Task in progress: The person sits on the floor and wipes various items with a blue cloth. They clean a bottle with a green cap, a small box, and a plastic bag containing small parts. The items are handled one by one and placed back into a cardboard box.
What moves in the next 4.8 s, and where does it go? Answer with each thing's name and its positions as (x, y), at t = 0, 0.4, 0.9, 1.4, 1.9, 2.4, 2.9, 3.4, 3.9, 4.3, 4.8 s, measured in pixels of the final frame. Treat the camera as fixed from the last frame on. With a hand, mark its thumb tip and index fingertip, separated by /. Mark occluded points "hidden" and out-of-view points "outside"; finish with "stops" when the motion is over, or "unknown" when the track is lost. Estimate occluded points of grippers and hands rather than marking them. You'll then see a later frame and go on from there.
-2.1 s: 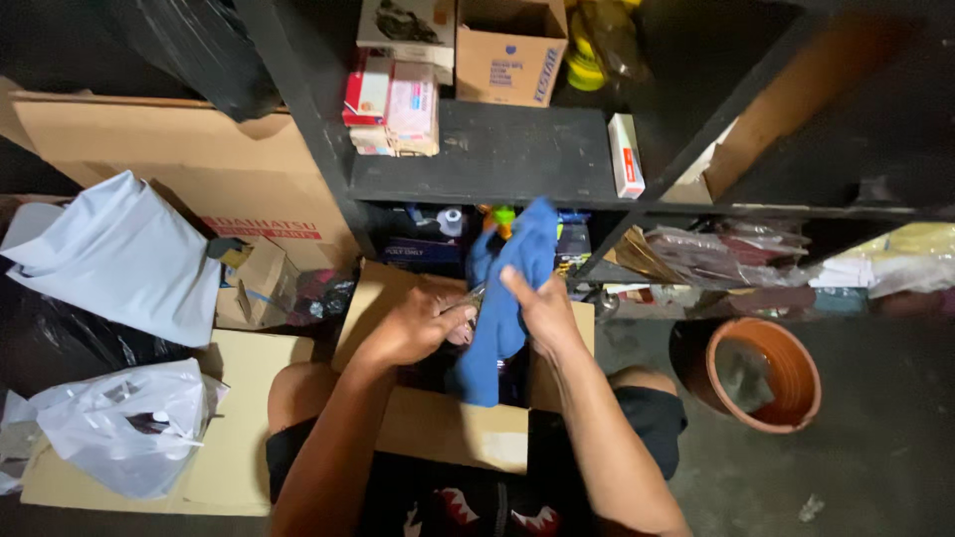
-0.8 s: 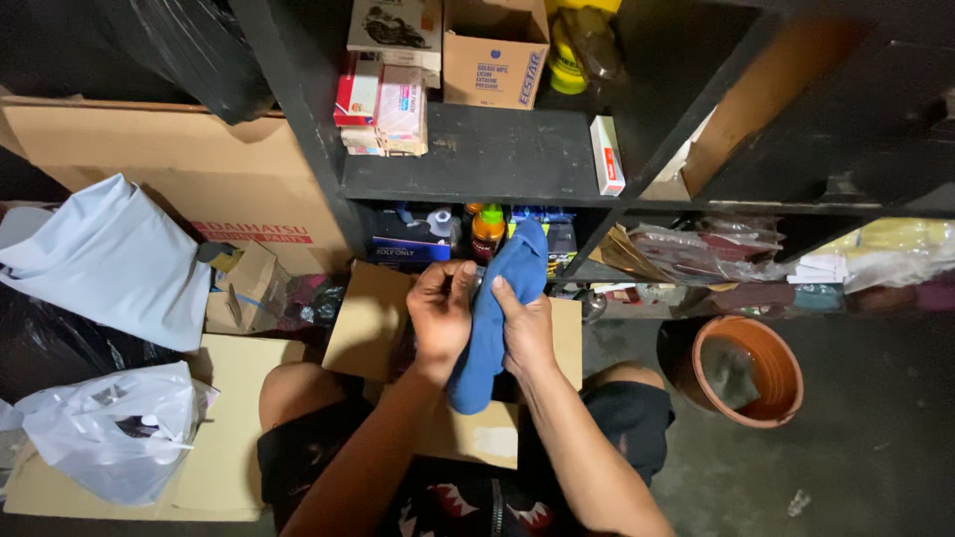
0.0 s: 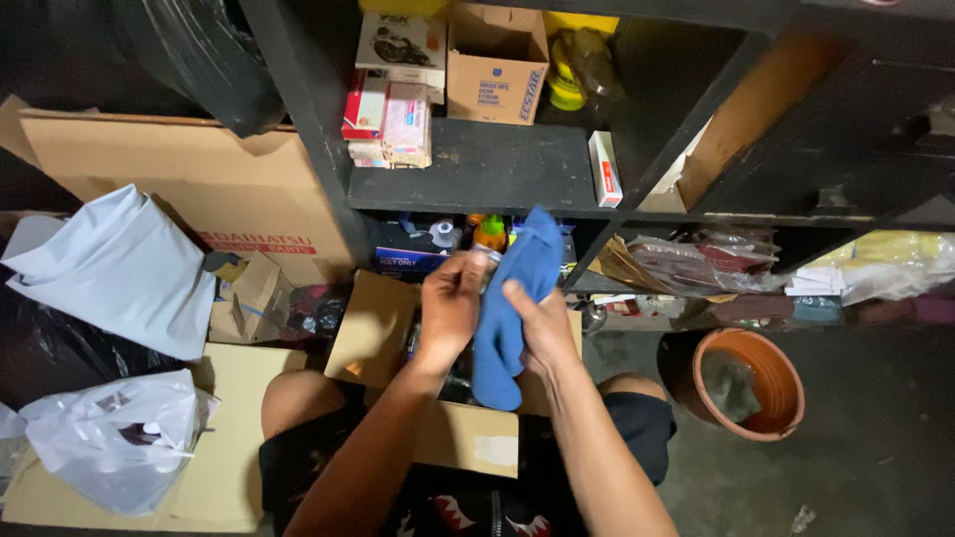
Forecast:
blue cloth: (515, 306) (511, 302) (499, 327) (502, 323) (533, 318) (526, 324) (488, 290) (488, 325) (487, 325) (504, 324) (502, 293)
small clear packet of metal parts: (483, 263) (482, 271) (491, 142) hidden hidden hidden hidden hidden hidden hidden hidden
small clear packet of metal parts: hidden hidden hidden hidden hidden hidden hidden hidden hidden (488, 290) (508, 323)
left hand: (477, 256)/(489, 261) (463, 261)/(482, 271) (475, 135)/(480, 138) (530, 34)/(522, 14) (475, 333)/(474, 321) (467, 344)/(467, 343) (489, 321)/(498, 306) (483, 292)/(484, 288) (480, 302)/(490, 300) (473, 293)/(486, 288) (496, 307)/(509, 313)
right hand: (510, 281)/(510, 271) (525, 267)/(522, 256) (531, 280)/(517, 279) (518, 296)/(503, 301) (566, 285)/(554, 282) (558, 300)/(540, 296) (483, 306)/(490, 276) (509, 263)/(508, 260) (493, 284)/(491, 275) (552, 245)/(546, 248) (507, 287)/(503, 266)

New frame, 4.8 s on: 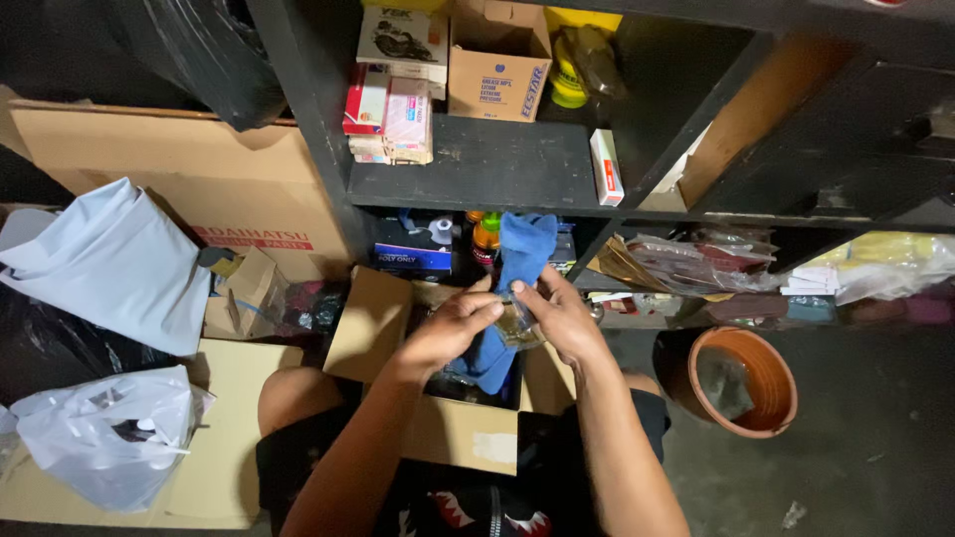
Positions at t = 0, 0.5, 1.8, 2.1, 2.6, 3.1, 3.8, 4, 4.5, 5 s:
blue cloth: (510, 291) (499, 273) (488, 355) (507, 296) (520, 318) (510, 317) (523, 331) (508, 340) (524, 325) (524, 322)
small clear packet of metal parts: (516, 321) (502, 321) (515, 334) (492, 354) hidden hidden hidden (466, 308) (488, 291) (493, 280)
left hand: (505, 305)/(517, 311) (482, 300)/(500, 297) (502, 311)/(523, 311) (470, 324)/(500, 319) (481, 294)/(482, 300) (472, 281)/(469, 293) (495, 309)/(471, 311) (484, 292)/(482, 292) (479, 280)/(473, 293) (496, 259)/(501, 264)
right hand: (516, 285)/(512, 264) (530, 288)/(519, 280) (509, 306)/(484, 306) (559, 285)/(531, 283) (499, 278)/(496, 273) (487, 278)/(490, 272) (493, 319)/(495, 307) (496, 307)/(501, 297) (514, 282)/(509, 285) (514, 274)/(508, 286)

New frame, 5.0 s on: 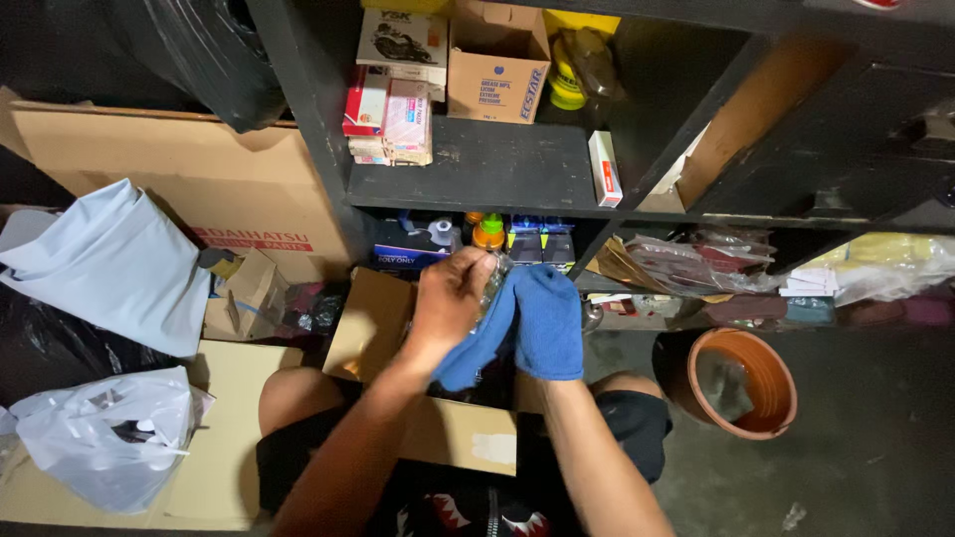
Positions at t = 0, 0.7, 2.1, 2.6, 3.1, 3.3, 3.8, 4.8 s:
blue cloth: (522, 325) (519, 336) (525, 331) (522, 326) (514, 330) (515, 329) (516, 320) (542, 312)
small clear packet of metal parts: (491, 283) (488, 293) (505, 38) (490, 38) stops
small clear packet of metal parts: hidden hidden hidden hidden hidden hidden (442, 306) (493, 288)
left hand: (494, 263)/(499, 268) (489, 255)/(484, 273) (479, 47)/(473, 42) (458, 252)/(467, 250) (438, 319)/(425, 317) (443, 325)/(436, 321) (452, 303)/(456, 295) (477, 271)/(492, 267)
right hand: (512, 277)/(506, 289) (491, 293)/(490, 300) (512, 315)/(516, 309) (512, 308)/(513, 295) (501, 308)/(504, 289) (517, 293)/(493, 290) (493, 304)/(481, 273) (522, 276)/(524, 273)

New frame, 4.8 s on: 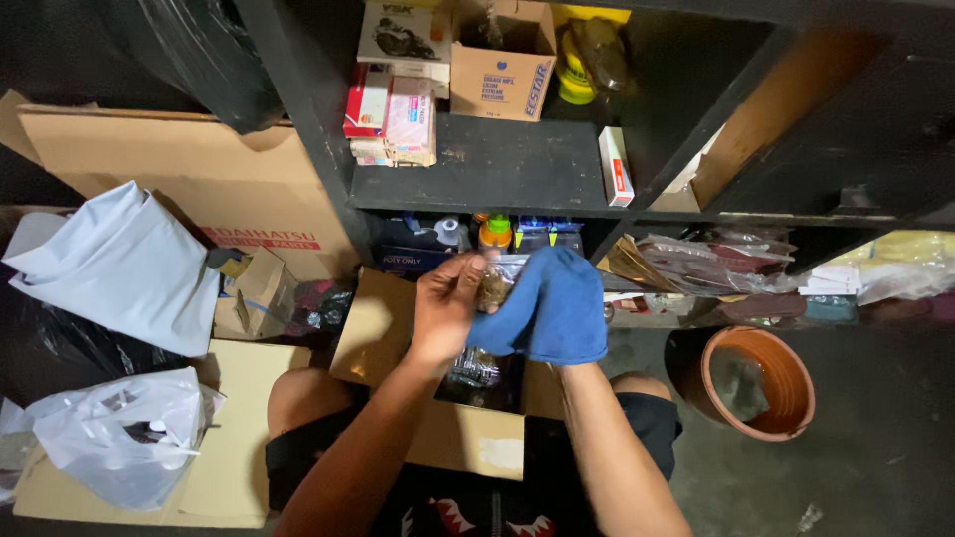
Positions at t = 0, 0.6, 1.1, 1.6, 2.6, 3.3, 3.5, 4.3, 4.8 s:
blue cloth: (548, 307) (543, 298) (537, 311) (540, 319) (538, 314) (519, 332) (514, 334) (540, 312) (552, 302)
small clear packet of metal parts: (497, 282) (501, 270) (506, 258) (491, 274) (480, 294) (484, 258) (475, 253) (495, 242) (497, 254)
left hand: (481, 265)/(496, 261) (513, 240)/(512, 238) (498, 243)/(496, 246) (475, 240)/(476, 246) (505, 258)/(492, 253) (463, 224)/(470, 225) (454, 230)/(466, 231) (506, 266)/(511, 266) (492, 285)/(496, 281)
right hand: (527, 270)/(528, 267) (512, 263)/(525, 258) (506, 278)/(515, 272) (515, 281)/(526, 278) (503, 276)/(506, 282) (462, 329)/(467, 294) (466, 318)/(468, 290) (510, 277)/(525, 276) (529, 267)/(537, 251)

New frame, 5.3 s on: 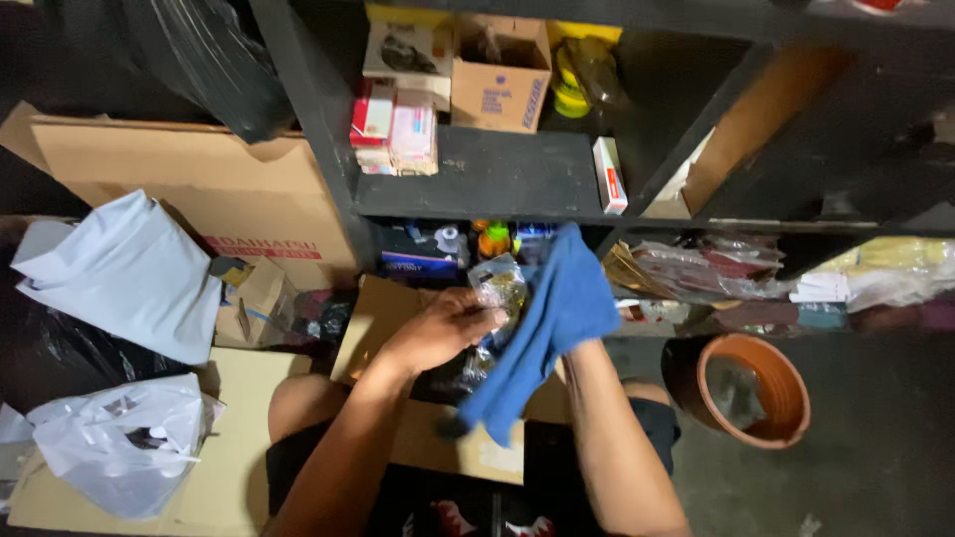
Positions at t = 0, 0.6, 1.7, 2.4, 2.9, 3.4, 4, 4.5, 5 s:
blue cloth: (552, 321) (525, 312) (542, 323) (533, 318) (541, 310) (545, 309) (525, 322) (532, 330) (518, 318)
small clear packet of metal parts: (500, 291) (486, 279) hidden (487, 251) (470, 50) hidden hidden hidden hidden
left hand: (501, 318)/(505, 319) (486, 303)/(492, 283) (483, 281)/(482, 274) (469, 225)/(472, 224) (465, 59)/(456, 37) (513, 273)/(518, 245) (443, 278)/(438, 282) (462, 367)/(450, 374) (475, 284)/(467, 301)
right hand: (527, 254)/(540, 237) (496, 275)/(505, 254) (508, 280)/(515, 248) (502, 277)/(515, 245) (510, 298)/(514, 258) (518, 286)/(521, 255) (525, 288)/(532, 271) (521, 322)/(529, 313) (493, 315)/(500, 309)

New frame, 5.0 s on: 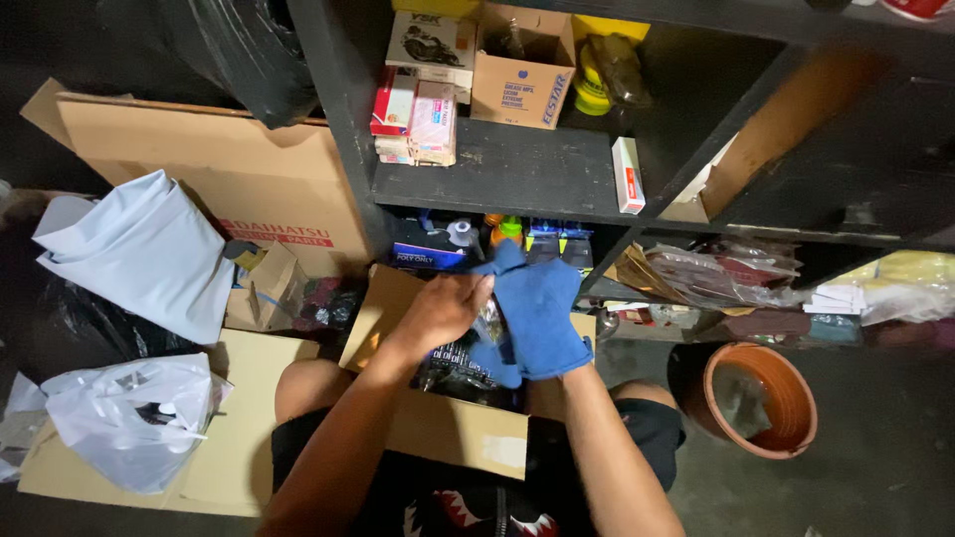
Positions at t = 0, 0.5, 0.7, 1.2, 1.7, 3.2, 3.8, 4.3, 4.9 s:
blue cloth: (534, 313) (552, 327) (547, 336) (562, 313) (577, 303) (562, 335) (556, 338) (557, 352) (565, 347)
small clear packet of metal parts: (488, 318) (493, 301) (504, 285) (516, 279) (520, 283) (525, 283) (515, 267) (506, 252) (528, 256)
left hand: (492, 278)/(483, 295) (494, 252)/(488, 262) (491, 248)/(489, 261) (479, 279)/(490, 287) (485, 297)/(495, 306) (514, 267)/(515, 269) (534, 252)/(519, 272) (484, 226)/(501, 245) (506, 267)/(514, 262)
right hand: (510, 309)/(517, 304) (510, 314)/(516, 311) (522, 304)/(521, 304) (546, 273)/(543, 273) (556, 271)/(554, 270) (535, 312)/(531, 307) (526, 315)/(522, 309) (515, 325)/(512, 319) (529, 307)/(523, 302)

